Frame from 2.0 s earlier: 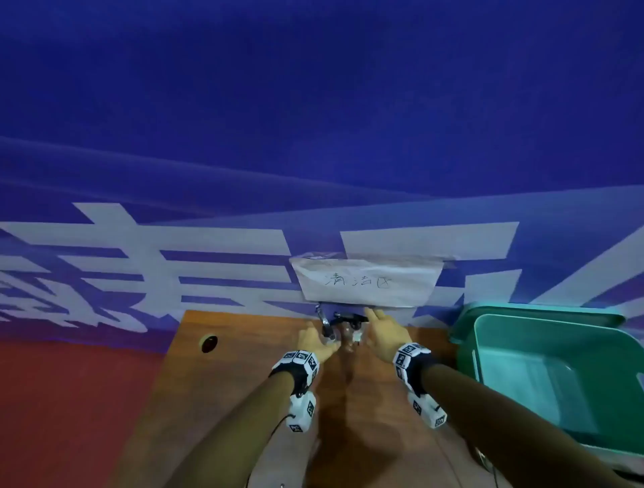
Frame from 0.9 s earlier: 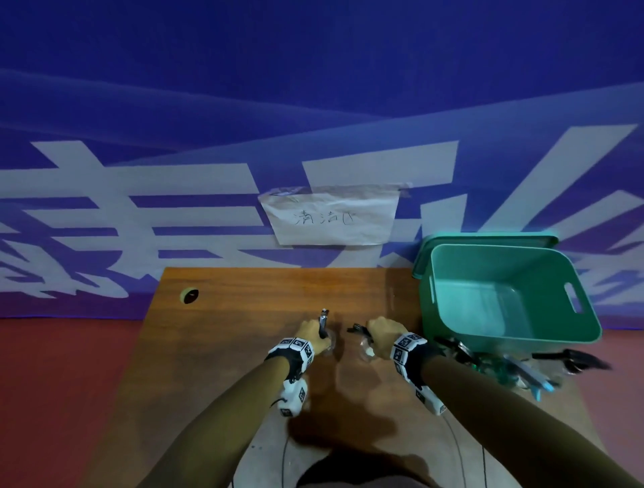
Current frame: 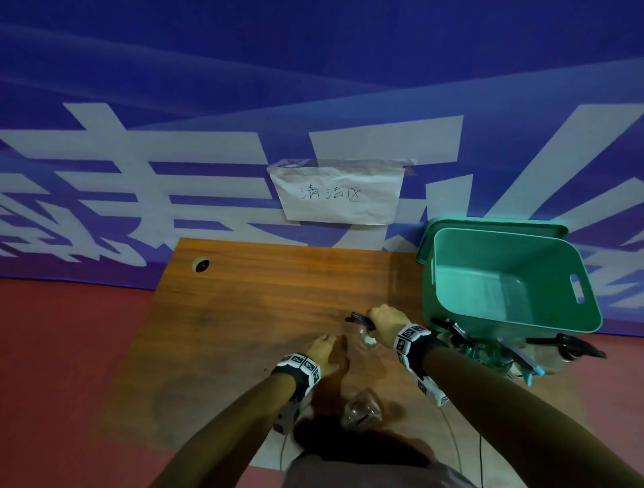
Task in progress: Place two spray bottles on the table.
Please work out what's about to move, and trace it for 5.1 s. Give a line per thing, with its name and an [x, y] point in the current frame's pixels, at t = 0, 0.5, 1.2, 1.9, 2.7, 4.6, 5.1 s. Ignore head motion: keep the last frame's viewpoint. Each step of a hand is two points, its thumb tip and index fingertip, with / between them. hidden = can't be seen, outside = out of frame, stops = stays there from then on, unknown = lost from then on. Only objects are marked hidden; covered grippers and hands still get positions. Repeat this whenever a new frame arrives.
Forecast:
small clear spray bottle with black trigger: [362, 410] [372, 410] [319, 332] [322, 339] [324, 311] [330, 316] [330, 316]
small clear spray bottle with black trigger and white tag: [366, 332] [368, 332] [370, 335] [373, 338] [378, 341] [378, 323] [379, 323]
left hand: [337, 364]/[331, 333] [375, 430]/[365, 396] [329, 333]/[307, 318] [325, 359]/[315, 361] [315, 313]/[308, 305] [380, 338]/[379, 334] [375, 330]/[378, 332]
right hand: [373, 330]/[373, 326] [373, 330]/[375, 325] [379, 331]/[379, 329] [380, 334]/[379, 329] [377, 333]/[379, 328] [384, 328]/[385, 322] [380, 328]/[386, 315]

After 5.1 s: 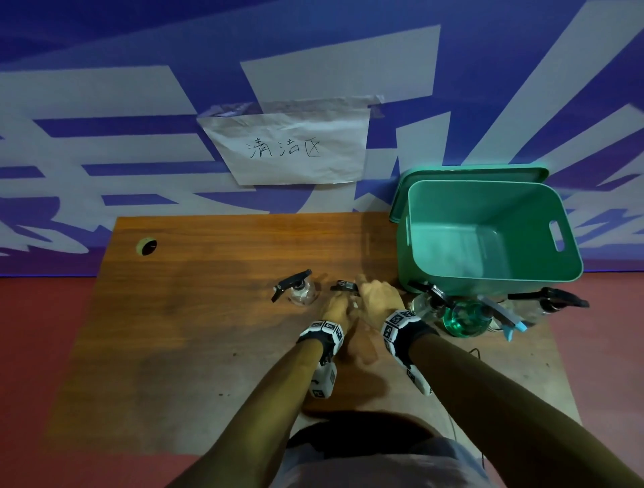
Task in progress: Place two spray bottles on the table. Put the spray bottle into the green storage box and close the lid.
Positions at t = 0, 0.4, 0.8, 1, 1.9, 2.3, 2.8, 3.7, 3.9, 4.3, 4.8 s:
small clear spray bottle with black trigger: [300, 290] [300, 290] [295, 294] [292, 296] [294, 294] [294, 294] [304, 295] [337, 286] [376, 263] [473, 240] [475, 231]
small clear spray bottle with black trigger and white tag: [352, 296] [353, 291] [353, 291] [353, 291] [353, 291] [353, 291] [353, 291] [385, 273] [430, 261] [579, 229] [572, 247]
left hand: [350, 300]/[353, 302] [331, 325]/[329, 316] [310, 314]/[285, 291] [309, 312]/[285, 291] [302, 310]/[304, 307] [301, 311]/[303, 304] [309, 331]/[282, 282] [330, 277]/[322, 272] [372, 252]/[363, 248] [472, 229]/[460, 219] [469, 224]/[471, 211]
right hand: [354, 298]/[360, 283] [351, 305]/[360, 268] [300, 292]/[289, 262] [298, 292]/[288, 268] [306, 299]/[303, 291] [305, 299]/[304, 289] [315, 292]/[306, 269] [391, 271]/[388, 259] [441, 258]/[439, 251] [597, 229]/[592, 219] [600, 252]/[587, 255]

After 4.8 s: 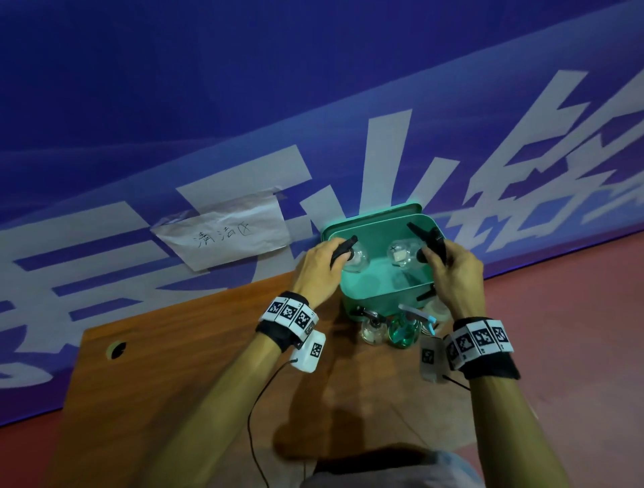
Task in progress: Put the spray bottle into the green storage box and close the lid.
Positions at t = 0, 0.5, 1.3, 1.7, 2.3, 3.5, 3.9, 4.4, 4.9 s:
small clear spray bottle with black trigger: [353, 257] [371, 242] [381, 267] [378, 277] [366, 272] [358, 274] stops
small clear spray bottle with black trigger and white tag: [408, 251] [411, 232] [413, 257] [412, 267] [401, 266] stops
green plastic box lid: [371, 216] [371, 216] [371, 216] [371, 216] [371, 216] [366, 220] [369, 216] [379, 190] [399, 217]
left hand: [348, 253]/[348, 245] [368, 242]/[372, 229] [381, 255]/[380, 253] [375, 269]/[377, 268] [365, 267]/[367, 266] [339, 233]/[331, 222] [337, 227]/[333, 218] [314, 192]/[318, 202] [345, 235]/[349, 231]
right hand: [428, 249]/[425, 253] [426, 228]/[424, 225] [418, 255]/[417, 254] [421, 259]/[420, 263] [407, 258]/[408, 261] [405, 205]/[408, 209] [407, 202]/[408, 200] [435, 158]/[438, 159] [467, 183]/[463, 193]

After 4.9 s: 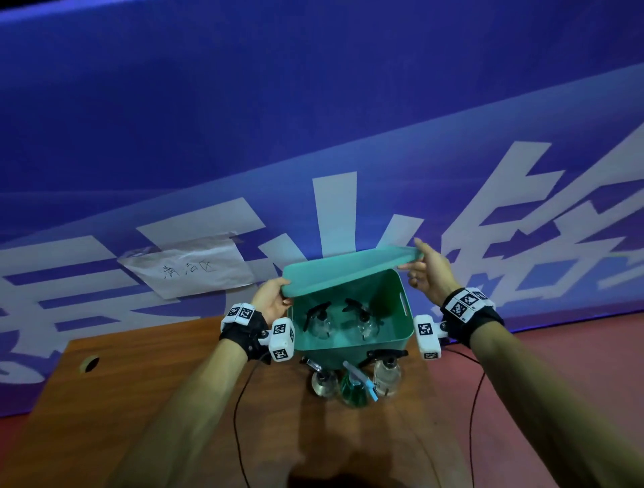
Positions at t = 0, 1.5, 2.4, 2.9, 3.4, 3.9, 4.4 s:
green plastic box lid: [350, 271] [351, 303] [348, 302] [347, 303] stops
left hand: [289, 285]/[296, 280] [295, 338]/[290, 326] [293, 337]/[287, 326] [295, 339]/[285, 332] [294, 338]/[286, 337] [297, 341]/[286, 340] [303, 310]/[289, 299]
right hand: [414, 246]/[411, 255] [412, 314]/[423, 324] [409, 312]/[419, 322] [410, 311]/[418, 322] [408, 312]/[415, 326] [394, 302]/[406, 294] [378, 284]/[391, 263]

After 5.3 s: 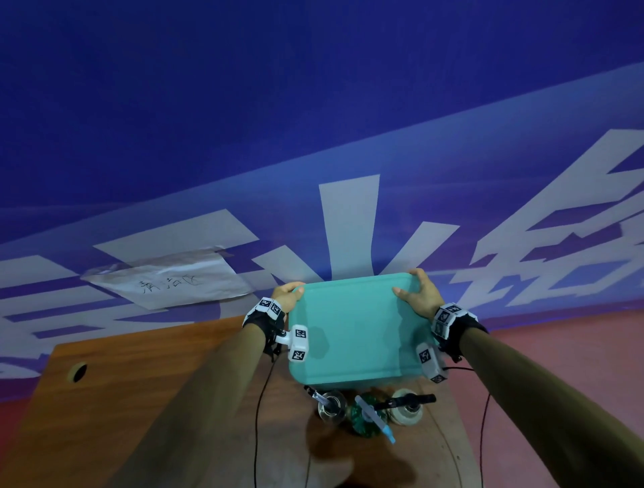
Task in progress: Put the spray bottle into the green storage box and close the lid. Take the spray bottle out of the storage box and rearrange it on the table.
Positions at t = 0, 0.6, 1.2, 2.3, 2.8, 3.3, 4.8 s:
small round clear spray bottle with black trigger: [330, 405] [330, 405] [330, 405] [330, 405] [330, 405] [337, 410] [269, 395]
tall clear spray bottle with black trigger: [406, 408] [406, 408] [406, 408] [406, 408] [406, 408] [403, 410] [352, 405]
left hand: [302, 290]/[304, 288] [303, 291]/[305, 290] [304, 326]/[298, 331] [306, 328]/[299, 341] [300, 339]/[306, 331] [335, 418]/[336, 396] [245, 397]/[242, 393]
right hand: [394, 289]/[408, 276] [400, 282]/[404, 277] [394, 292]/[404, 292] [408, 318]/[413, 313] [431, 325]/[433, 308] [407, 414]/[410, 396] [334, 390]/[345, 405]

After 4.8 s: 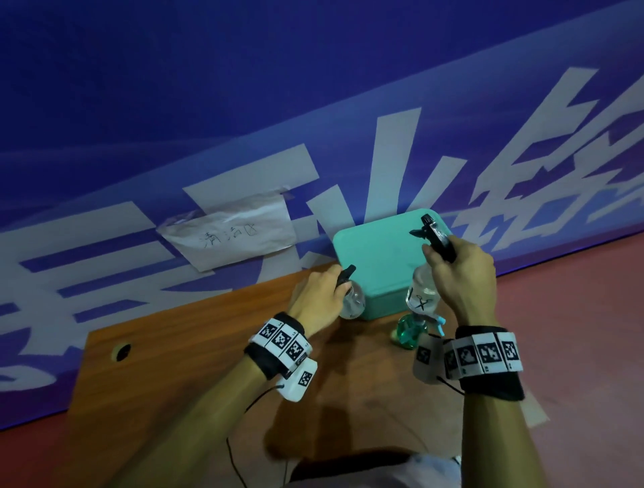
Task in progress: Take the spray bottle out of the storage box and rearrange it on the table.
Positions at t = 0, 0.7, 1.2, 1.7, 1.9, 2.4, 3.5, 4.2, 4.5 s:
small round clear spray bottle with black trigger: [350, 298] [238, 303] [232, 291] stops
tall clear spray bottle with black trigger: [426, 283] [279, 277] [253, 281] [248, 280] stops
green spray bottle with blue nozzle: [410, 331] [410, 331] [410, 331] [410, 331] [410, 331] [410, 331] [413, 331] [334, 321] [299, 302]
left hand: [350, 281]/[344, 281] [228, 292]/[230, 291] [225, 283]/[227, 278] [221, 286]/[227, 275] [222, 286]/[225, 268] [283, 273]/[283, 266] [379, 317]/[377, 313] [343, 331]/[326, 311] [309, 317]/[291, 293]
right hand: [429, 248]/[437, 259] [267, 257]/[269, 261] [243, 266]/[246, 272] [236, 262]/[233, 261] [245, 266]/[241, 255] [326, 264]/[331, 261] [412, 313]/[429, 315] [336, 297]/[334, 294] [299, 277]/[296, 270]

